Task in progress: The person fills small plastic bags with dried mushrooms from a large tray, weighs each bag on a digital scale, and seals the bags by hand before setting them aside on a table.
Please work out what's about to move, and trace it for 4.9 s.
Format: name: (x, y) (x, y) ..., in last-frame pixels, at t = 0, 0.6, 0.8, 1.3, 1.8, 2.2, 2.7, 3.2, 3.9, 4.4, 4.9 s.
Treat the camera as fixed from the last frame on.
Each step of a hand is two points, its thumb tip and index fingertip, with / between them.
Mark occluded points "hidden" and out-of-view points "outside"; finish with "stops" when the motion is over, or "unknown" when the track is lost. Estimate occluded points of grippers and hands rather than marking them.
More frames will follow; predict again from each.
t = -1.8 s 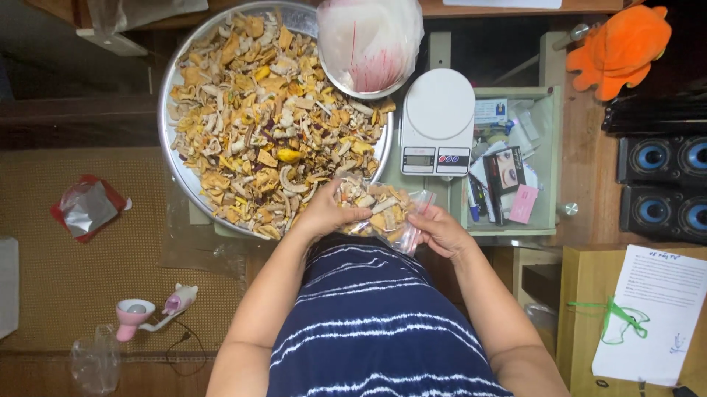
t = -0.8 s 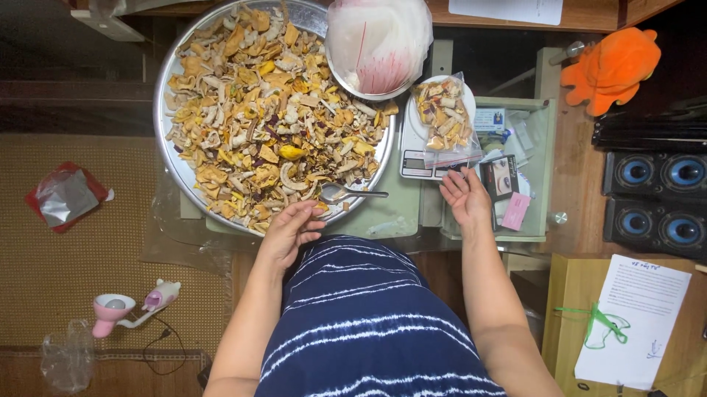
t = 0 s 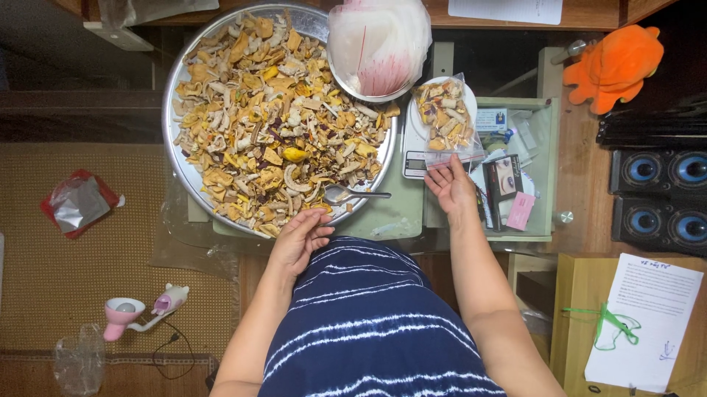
filled zip bag of dried mushrooms: (446, 118) (449, 145) (390, 219) (387, 251) (486, 196) (519, 106) (506, 82) (513, 70) (525, 51) (518, 58) (504, 61)
left hand: (316, 214)/(322, 210) (345, 223)/(335, 195) (372, 257)/(359, 181) (382, 272)/(379, 250) (387, 225)/(385, 212) (394, 209)/(396, 205) (392, 213)/(392, 209) (395, 210)/(396, 205) (397, 211)/(398, 207) (399, 209)/(399, 206) (359, 220)/(354, 213)
right hand: (455, 153)/(448, 161) (453, 164)/(455, 169) (421, 231)/(414, 236) (436, 241)/(460, 204) (496, 210)/(501, 198) (527, 117)/(527, 111) (517, 90)/(545, 71) (500, 112)/(517, 73) (520, 80)/(536, 46) (491, 85)/(512, 59) (480, 78)/(501, 46)

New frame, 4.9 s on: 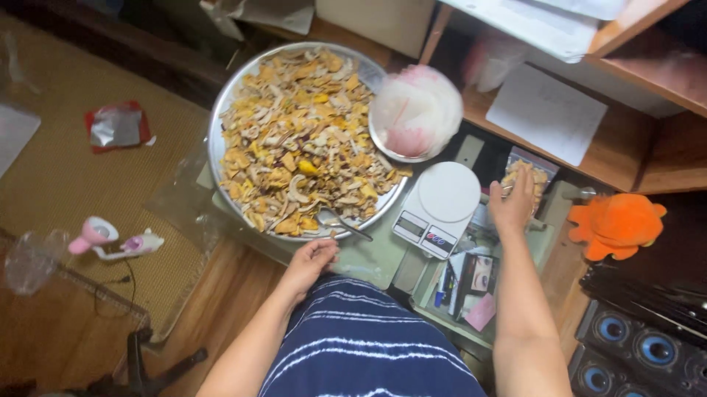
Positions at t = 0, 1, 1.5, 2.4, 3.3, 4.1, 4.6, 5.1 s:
clear zip bag with red seal: hidden hidden (404, 115) (263, 166) (242, 141) (202, 174) (204, 186) (196, 177)
left hand: (335, 249)/(335, 242) (234, 207)/(241, 203) (238, 197)/(246, 195) (203, 195)/(249, 166) (176, 159)/(155, 136) (201, 191)/(200, 188) (198, 196)/(185, 201) (188, 191)/(190, 191)
right hand: (493, 183)/(520, 165) (397, 101)/(398, 88) (395, 114)/(400, 114) (292, 154)/(312, 130) (262, 176)/(267, 169) (198, 198)/(213, 167) (237, 195)/(237, 183) (253, 209)/(256, 200)

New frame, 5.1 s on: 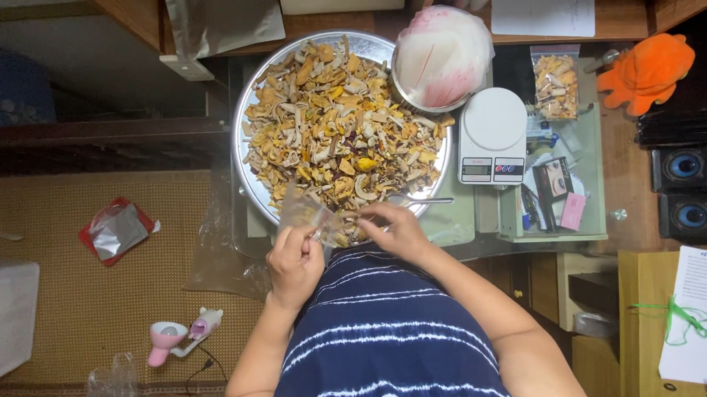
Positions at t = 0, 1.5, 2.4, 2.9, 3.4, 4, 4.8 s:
clear zip bag with red seal: (309, 217) (338, 238) (341, 238) (342, 235) (350, 229) (351, 229) (347, 234)
metal spoon: (416, 201) (414, 202) (408, 209) (407, 197) (409, 184) (360, 232) (450, 176)
left hand: (307, 236)/(315, 234) (321, 234)/(327, 232) (324, 234)/(331, 231) (327, 233)/(333, 230) (332, 228)/(336, 224) (335, 225)/(338, 221) (329, 232)/(332, 224)
right hand: (360, 222)/(359, 212) (444, 188)/(442, 190) (440, 191)/(434, 194) (444, 181)/(436, 183) (450, 174)/(439, 175) (376, 248)/(369, 243) (473, 184)/(466, 179)

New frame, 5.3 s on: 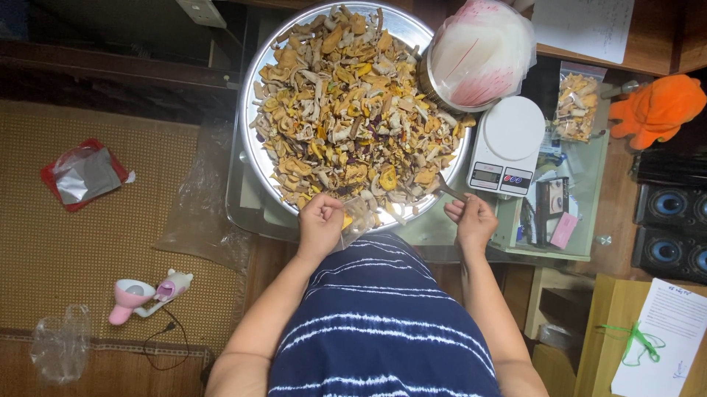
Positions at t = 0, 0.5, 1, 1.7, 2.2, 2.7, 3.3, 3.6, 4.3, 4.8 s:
clear zip bag with red seal: (357, 218) (358, 217) (361, 216) (339, 219) (344, 220) (345, 220) (354, 215) (354, 218) (338, 219) (342, 218)
metal spoon: (445, 189) (438, 188) (404, 203) (452, 197) (426, 202) (419, 200) (420, 200) (380, 217) (456, 184) (441, 187)
left hand: (338, 213)/(343, 206) (341, 211)/(346, 204) (345, 206)/(350, 201) (321, 214)/(326, 206) (327, 214)/(332, 205) (327, 213)/(332, 204) (336, 206)/(340, 198) (333, 205)/(337, 196) (321, 211)/(323, 200) (325, 211)/(327, 201)
right hand: (475, 198)/(466, 195) (478, 199)/(469, 197) (445, 206)/(437, 202) (467, 206)/(466, 202) (452, 207)/(446, 205) (453, 208)/(446, 204) (455, 200)/(446, 196) (394, 226)/(389, 220) (475, 197)/(472, 191) (459, 197)/(454, 194)

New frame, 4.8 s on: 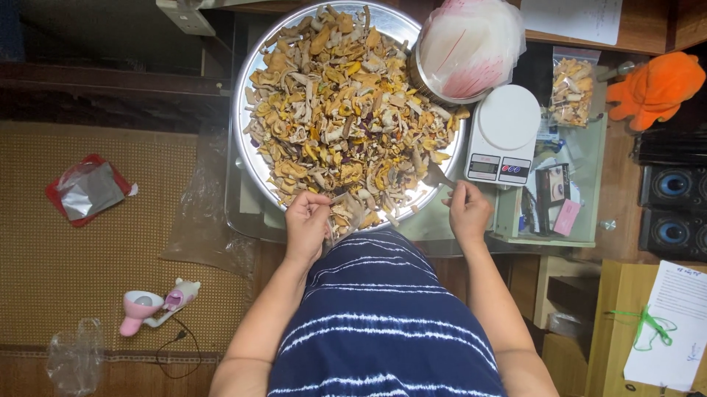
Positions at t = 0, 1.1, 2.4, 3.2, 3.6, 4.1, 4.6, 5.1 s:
clear zip bag with red seal: (345, 215) (356, 214) (347, 213) (349, 216) (356, 213) (357, 218) (347, 214) (318, 229)
metal spoon: (442, 178) (429, 186) (453, 180) (422, 185) (429, 184) (408, 205) (377, 204) (446, 185)
left hand: (327, 209)/(329, 199) (337, 207)/(340, 196) (329, 207)/(331, 196) (333, 209)/(335, 199) (339, 206)/(341, 196) (340, 206)/(343, 197) (329, 206)/(331, 196) (299, 217)/(295, 207)
right hand: (461, 187)/(455, 184) (468, 185)/(458, 183) (473, 189)/(468, 186) (453, 187)/(445, 185) (465, 186)/(457, 184) (443, 198)/(432, 196) (410, 228)/(401, 221) (473, 189)/(467, 187)

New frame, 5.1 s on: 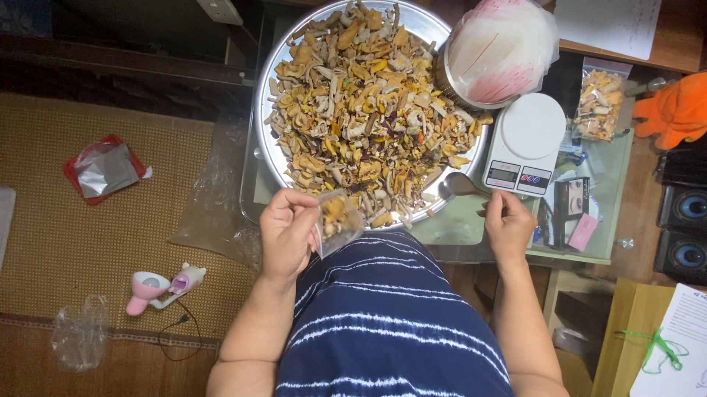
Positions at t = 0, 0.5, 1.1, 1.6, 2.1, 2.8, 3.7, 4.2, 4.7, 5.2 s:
clear zip bag with red seal: (338, 221) (345, 214) (363, 216) (365, 212) (375, 210) (375, 210) (345, 211) (351, 212) (356, 212) (371, 212)
metal spoon: (468, 187) (454, 179) (443, 184) (447, 185) (463, 191) (400, 207) (441, 210) (434, 197) (438, 183) (435, 197)
left hand: (320, 206)/(317, 196) (325, 206)/(324, 197) (347, 208)/(348, 197) (349, 203)/(350, 192) (360, 199)/(361, 190) (358, 199)/(361, 190) (327, 203)/(323, 195) (334, 203)/(332, 195) (340, 205)/(339, 196) (357, 203)/(358, 193)
right hand: (496, 193)/(489, 191) (471, 181)/(466, 181) (474, 187)/(466, 184) (479, 188)/(471, 187) (511, 191)/(501, 188) (430, 238)/(424, 227) (469, 207)/(463, 208) (466, 196)/(458, 194) (477, 186)/(469, 183) (487, 197)/(475, 192)

